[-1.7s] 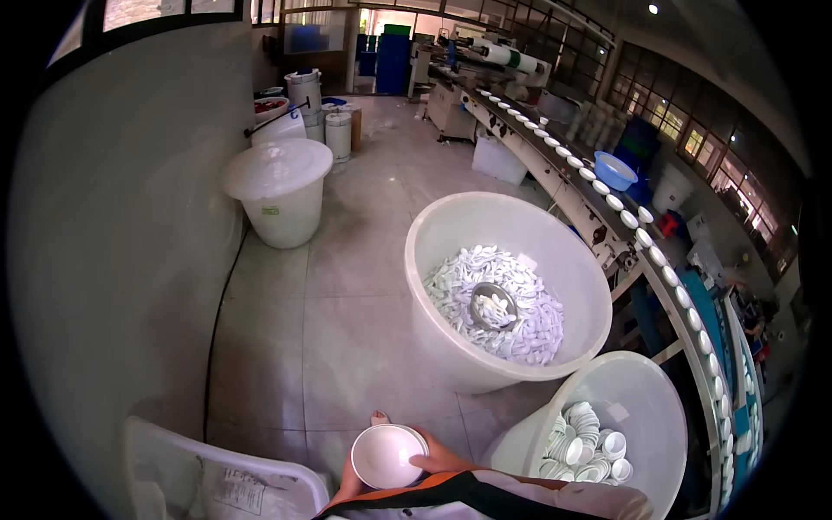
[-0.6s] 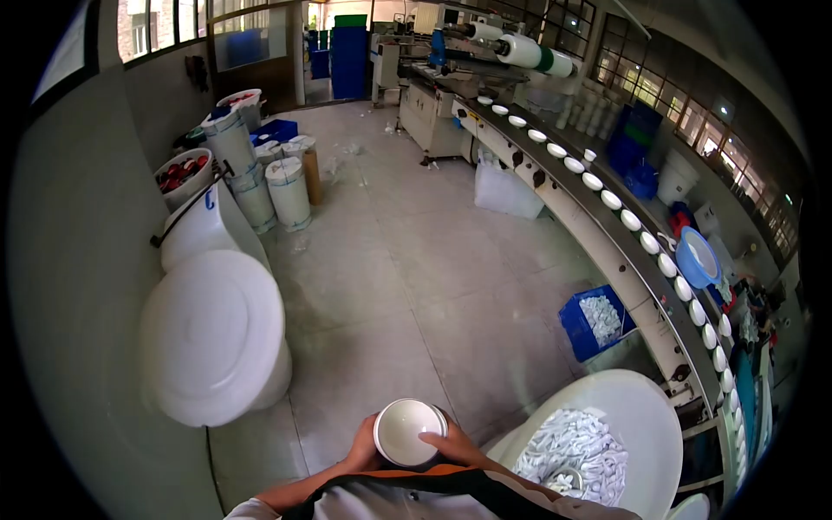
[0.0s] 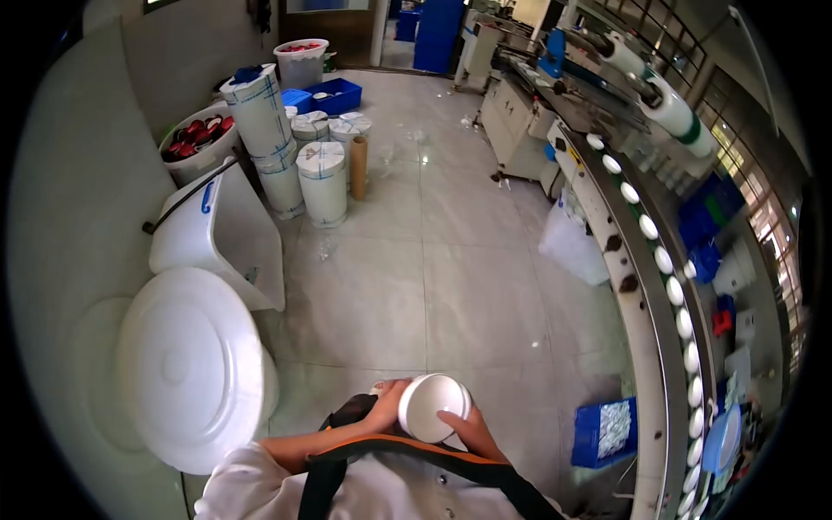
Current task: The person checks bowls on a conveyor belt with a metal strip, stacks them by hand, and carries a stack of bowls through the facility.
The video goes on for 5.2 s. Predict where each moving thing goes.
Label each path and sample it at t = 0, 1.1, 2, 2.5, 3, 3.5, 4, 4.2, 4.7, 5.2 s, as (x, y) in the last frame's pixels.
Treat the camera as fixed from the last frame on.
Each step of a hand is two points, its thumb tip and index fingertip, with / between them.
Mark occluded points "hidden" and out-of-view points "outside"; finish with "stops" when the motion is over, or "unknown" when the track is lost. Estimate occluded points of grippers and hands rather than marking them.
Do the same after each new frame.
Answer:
stack of white bowls: (434, 408) (499, 205) (568, 218) (564, 209) hidden hidden hidden hidden hidden hidden
left hand: (408, 380)/(419, 383) (484, 190)/(480, 193) (480, 258)/(479, 259) (475, 263)/(474, 266) (450, 238)/(450, 244) (486, 207)/(485, 215) (575, 267)/(572, 273) (600, 311)/(596, 312) (624, 332)/(622, 331) (632, 195)/(629, 201)
right hand: (439, 414)/(447, 387) (503, 230)/(491, 229) (572, 224)/(568, 223) (530, 242)/(526, 241) (472, 230)/(468, 236) (511, 217)/(508, 221) (663, 424)/(676, 432) (660, 493)/(662, 512) outside (667, 465)/(674, 475)

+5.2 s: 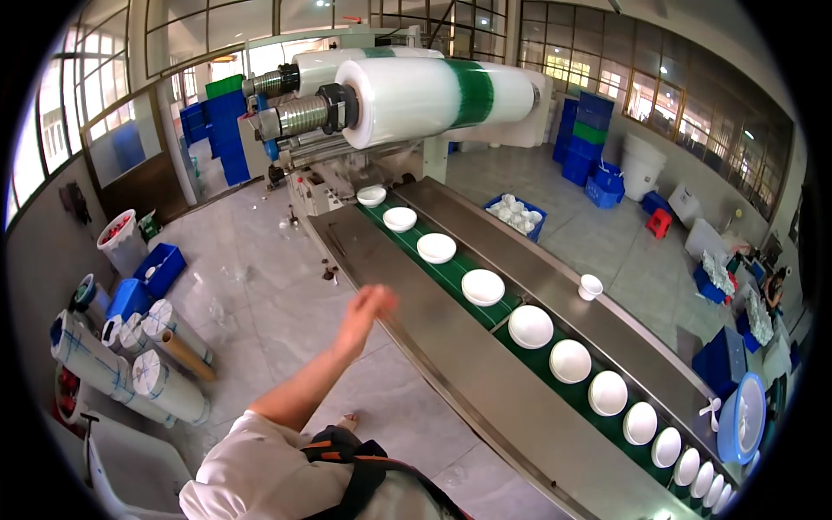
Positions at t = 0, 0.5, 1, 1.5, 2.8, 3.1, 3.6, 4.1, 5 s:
plastic film roll with green stripe: (439, 99) (423, 98) (441, 110) (430, 109) hidden hidden (408, 103) stops
left hand: (373, 270)/(384, 272) (348, 135)/(362, 123) (353, 129)/(375, 120) (348, 129)/(365, 116) (466, 423)/(472, 409) (466, 423)/(474, 410) (474, 446)/(475, 436) (272, 377)/(269, 372) (204, 263)/(202, 259)
right hand: (650, 507)/(667, 505) (430, 267)/(464, 209) (357, 131)/(352, 94) (357, 107)/(343, 92) unknown

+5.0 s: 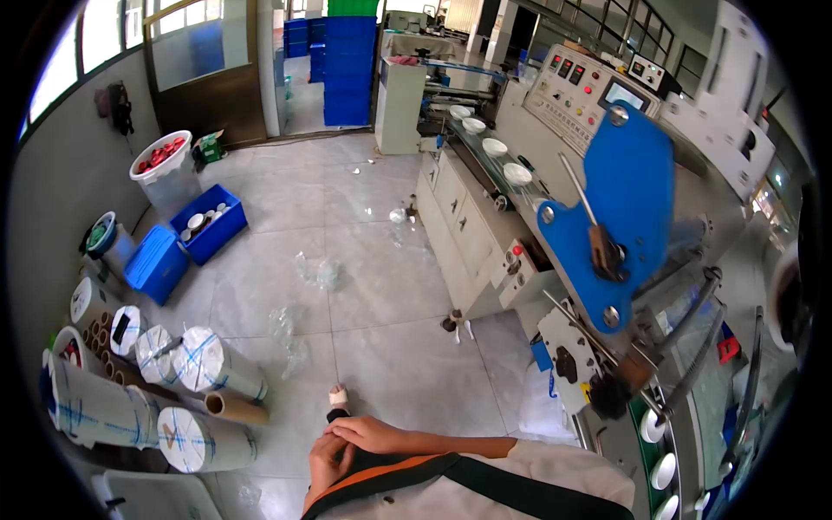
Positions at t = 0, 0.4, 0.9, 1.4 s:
left hand: (352, 444)/(349, 438) (345, 277)/(346, 271) (406, 206)/(409, 200) (440, 177)/(443, 173)
right hand: (334, 433)/(325, 431) (364, 279)/(362, 276) (412, 199)/(411, 202) (496, 145)/(492, 146)

